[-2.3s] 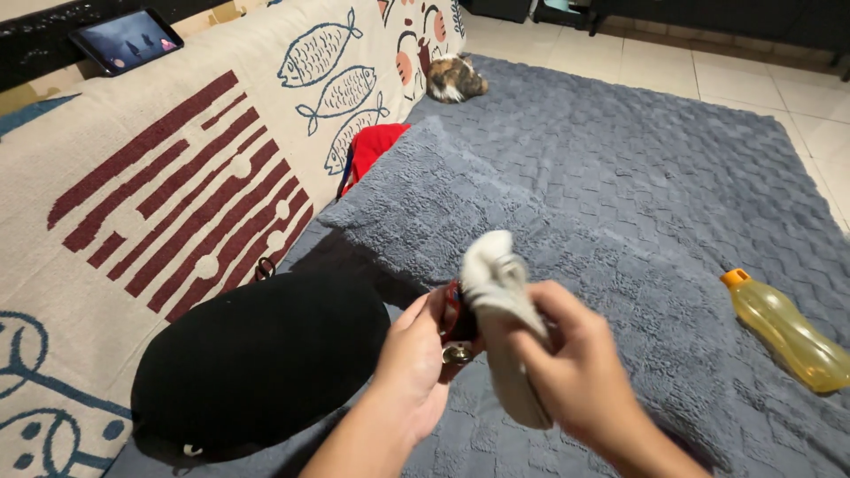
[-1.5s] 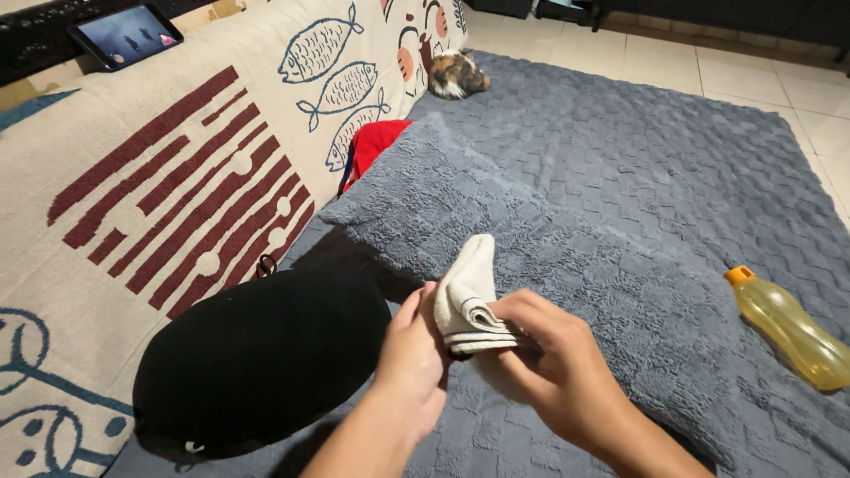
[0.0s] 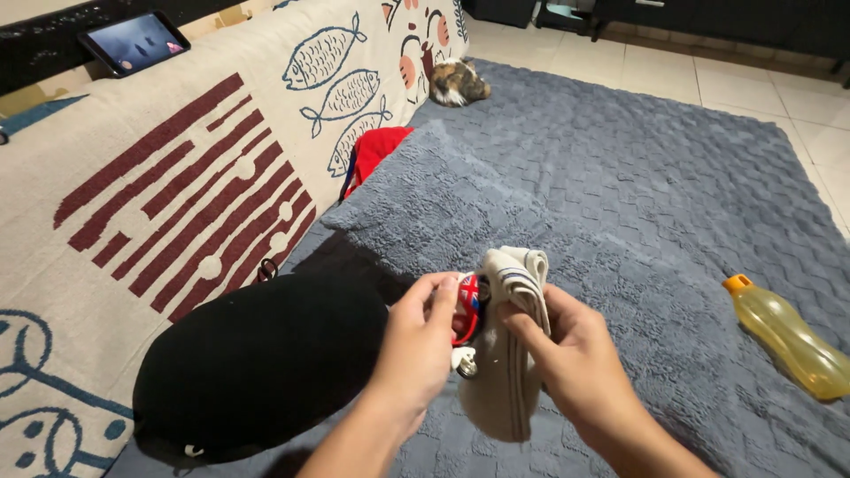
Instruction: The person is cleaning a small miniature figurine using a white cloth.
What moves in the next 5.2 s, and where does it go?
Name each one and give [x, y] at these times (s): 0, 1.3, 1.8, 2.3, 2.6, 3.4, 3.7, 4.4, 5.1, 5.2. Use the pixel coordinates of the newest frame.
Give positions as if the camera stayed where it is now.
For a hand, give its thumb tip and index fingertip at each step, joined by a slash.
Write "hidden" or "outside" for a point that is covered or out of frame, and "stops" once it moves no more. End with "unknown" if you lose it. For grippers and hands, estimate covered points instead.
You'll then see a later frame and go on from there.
folded white cloth with blue stripes: [507, 335] [524, 332] [507, 333] [496, 327] [498, 330] [512, 331] [506, 338] [515, 329] [511, 340] [508, 337]
small red miniature figurine: [465, 319] [469, 306] [475, 313] [464, 324] [468, 323] [476, 316] [477, 307] [477, 326] [457, 315] [460, 310]
left hand: [452, 281]/[470, 285] [467, 294]/[461, 286] [468, 328]/[463, 292] [454, 333]/[455, 292] [458, 335]/[461, 299] [463, 335]/[473, 291] [456, 329]/[485, 289] [468, 337]/[479, 307] [473, 323]/[446, 268] [477, 318]/[440, 268]
right hand: [509, 314]/[499, 294] [522, 315]/[512, 297] [511, 307]/[517, 287] [496, 329]/[493, 314] [500, 325]/[501, 308] [514, 296]/[500, 288] [517, 299]/[501, 275] [517, 311]/[509, 291] [513, 313]/[502, 293] [517, 306]/[504, 287]

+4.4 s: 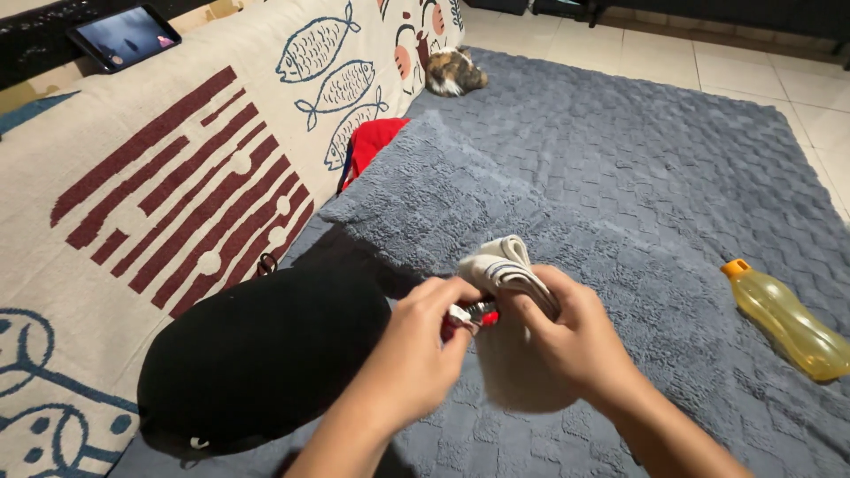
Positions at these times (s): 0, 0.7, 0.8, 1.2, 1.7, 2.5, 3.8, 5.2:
folded white cloth with blue stripes: [511, 319] [508, 329] [505, 326] [497, 338] [489, 340] [496, 340] [492, 298] [477, 324]
small red miniature figurine: [473, 316] [453, 306] [456, 301] [444, 279] [446, 281] [448, 275] [439, 272] [421, 265]
left hand: [465, 327]/[475, 297] [469, 313]/[441, 259] [473, 308]/[435, 258] [440, 272]/[442, 274] [437, 280]/[429, 277] [447, 278]/[437, 276] [439, 271]/[435, 282] [412, 268]/[419, 280]
right hand: [513, 300]/[505, 281] [510, 302]/[498, 283] [513, 296]/[500, 277] [512, 301]/[501, 288] [499, 304]/[483, 300] [504, 304]/[485, 301] [506, 336]/[492, 305] [496, 347]/[484, 315]

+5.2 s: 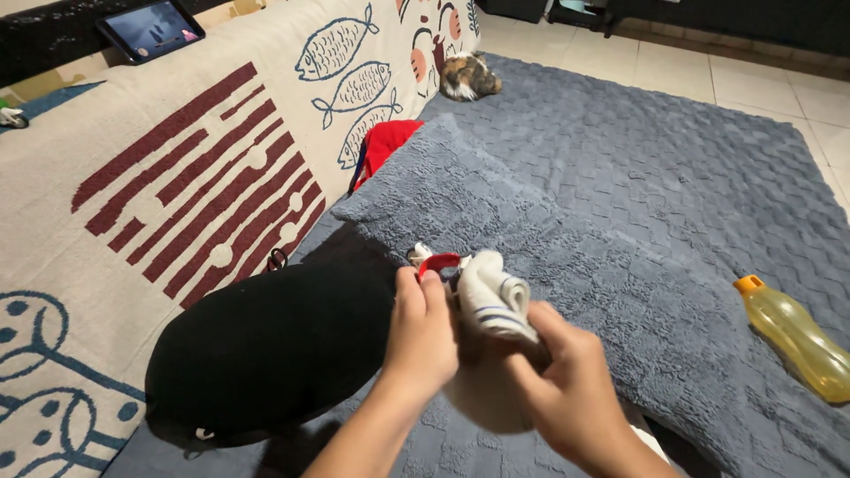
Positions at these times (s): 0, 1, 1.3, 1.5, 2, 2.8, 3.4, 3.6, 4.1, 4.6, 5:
folded white cloth with blue stripes: [493, 329] [507, 302] [505, 317] [513, 309] [513, 312] [520, 312] [524, 323] [512, 313] [522, 327] stops
small red miniature figurine: [438, 268] [478, 314] [464, 324] [482, 324] [481, 320] [500, 340] [492, 332] [490, 341] [497, 328] [503, 348] [503, 350]
left hand: [430, 270]/[436, 282] [455, 329]/[474, 295] [461, 307]/[469, 305] [476, 316]/[493, 308] [462, 316]/[494, 302] [479, 333]/[495, 310] [484, 320]/[478, 324] [466, 343]/[480, 329] [489, 325]/[480, 315] [481, 350]/[490, 324] [480, 348]/[491, 325]
right hand: [512, 354]/[501, 321] [526, 328]/[509, 302] [522, 342]/[504, 327] [528, 328]/[511, 308] [532, 325]/[505, 310] [529, 334]/[514, 307] [537, 302]/[524, 286] [530, 338]/[510, 303] [532, 308]/[518, 289] [519, 330]/[512, 314] [524, 334]/[522, 312]

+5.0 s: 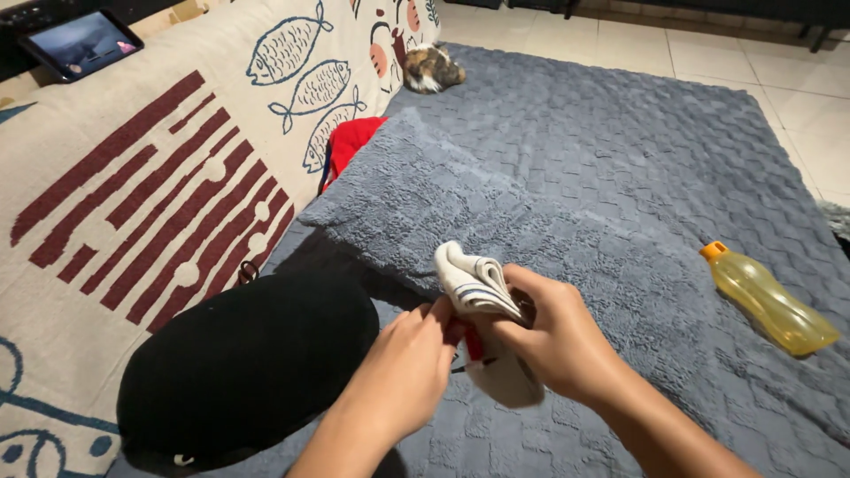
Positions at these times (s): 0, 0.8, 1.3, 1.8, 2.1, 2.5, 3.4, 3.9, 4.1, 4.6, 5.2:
folded white cloth with blue stripes: [486, 311] [483, 307] [483, 304] [473, 301] [496, 294] [471, 299] [495, 296] [477, 294] [484, 306] [488, 319] [483, 309]
small red miniature figurine: [471, 343] [471, 342] [452, 324] [459, 339] [458, 317] [461, 335] [464, 308] [454, 314] [452, 317] [450, 324] [453, 328]
left hand: [449, 343]/[458, 318] [445, 337]/[457, 304] [441, 316]/[439, 301] [430, 335]/[445, 303] [444, 313]/[443, 305] [433, 331]/[448, 299] [455, 296]/[457, 289] [426, 311]/[431, 297] [421, 316]/[431, 300] [431, 310]/[444, 304] [432, 317]/[459, 291]
right hand: [490, 324]/[486, 302] [486, 332]/[475, 307] [490, 316]/[475, 269] [478, 324]/[477, 297] [503, 303]/[486, 252] [479, 325]/[480, 292] [505, 317]/[487, 268] [495, 319]/[463, 280] [497, 322]/[459, 299] [487, 318]/[457, 309] [495, 314]/[459, 301]

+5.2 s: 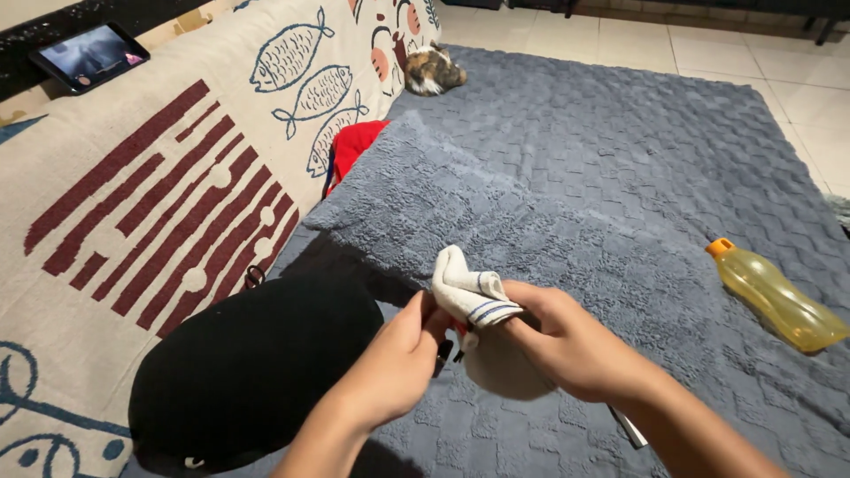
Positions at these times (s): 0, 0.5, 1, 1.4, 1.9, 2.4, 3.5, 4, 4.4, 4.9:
folded white cloth with blue stripes: [485, 316] [489, 319] [506, 309] [481, 327] [475, 313] [476, 326] [487, 327] [491, 307] [482, 308] [489, 304]
small red miniature figurine: [456, 335] [457, 334] [423, 303] [440, 304] [440, 307] [430, 319] [446, 331] stops
left hand: [435, 324]/[461, 298] [432, 326]/[454, 304] [414, 282]/[430, 298] [446, 299]/[438, 301] [439, 304]/[436, 308] [442, 299]/[444, 275] [438, 292]/[453, 303] [410, 274]/[449, 286] [419, 274]/[447, 306] [423, 273]/[443, 306]
right hand: [497, 321]/[461, 308] [506, 323]/[462, 306] [518, 279]/[501, 263] [477, 309]/[462, 290] [468, 327]/[463, 294] [478, 338]/[463, 307] [491, 308]/[474, 289] [504, 284]/[492, 274] [496, 308]/[483, 283] [504, 298]/[499, 284]

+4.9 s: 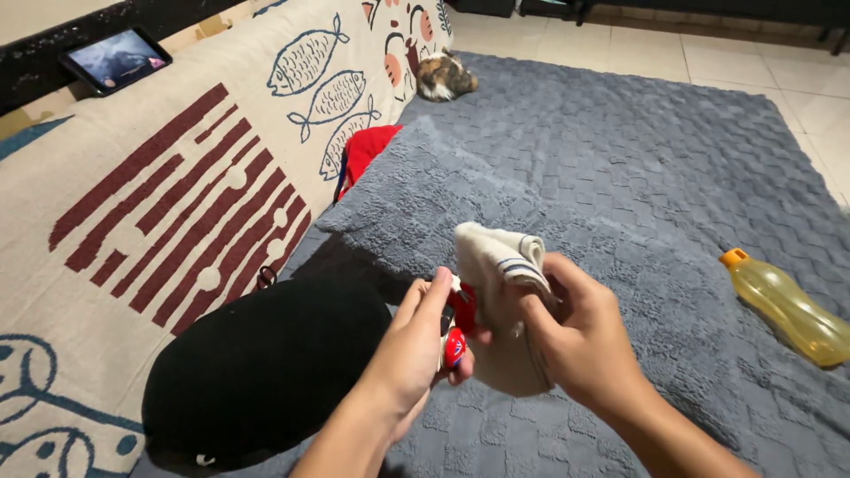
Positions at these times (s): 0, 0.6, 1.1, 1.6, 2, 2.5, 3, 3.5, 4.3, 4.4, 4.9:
folded white cloth with blue stripes: [505, 303] [502, 327] [490, 327] [483, 348] [485, 342] [473, 335] [505, 305] [488, 323] [477, 318] [490, 307] [481, 313]
small red miniature figurine: [458, 323] [456, 323] [462, 322] [450, 310] [447, 291] [440, 298] [431, 311] [449, 327] [445, 330] [456, 323] [441, 301]
left hand: [441, 271]/[459, 304] [432, 268]/[454, 305] [439, 271]/[459, 293] [422, 258]/[449, 279] [419, 264]/[442, 280] [407, 266]/[450, 274] [394, 279]/[452, 282] [444, 286]/[472, 291] [434, 274]/[469, 279] [439, 276]/[473, 277] [430, 265]/[466, 268]
right hand: [520, 297]/[515, 284] [506, 318]/[498, 297] [495, 327]/[485, 297] [487, 329]/[465, 303] [487, 341]/[468, 316] [479, 336]/[467, 309] [511, 297]/[503, 280] [487, 324]/[488, 303] [490, 343]/[482, 311] [500, 321]/[493, 288] [495, 343]/[480, 302]

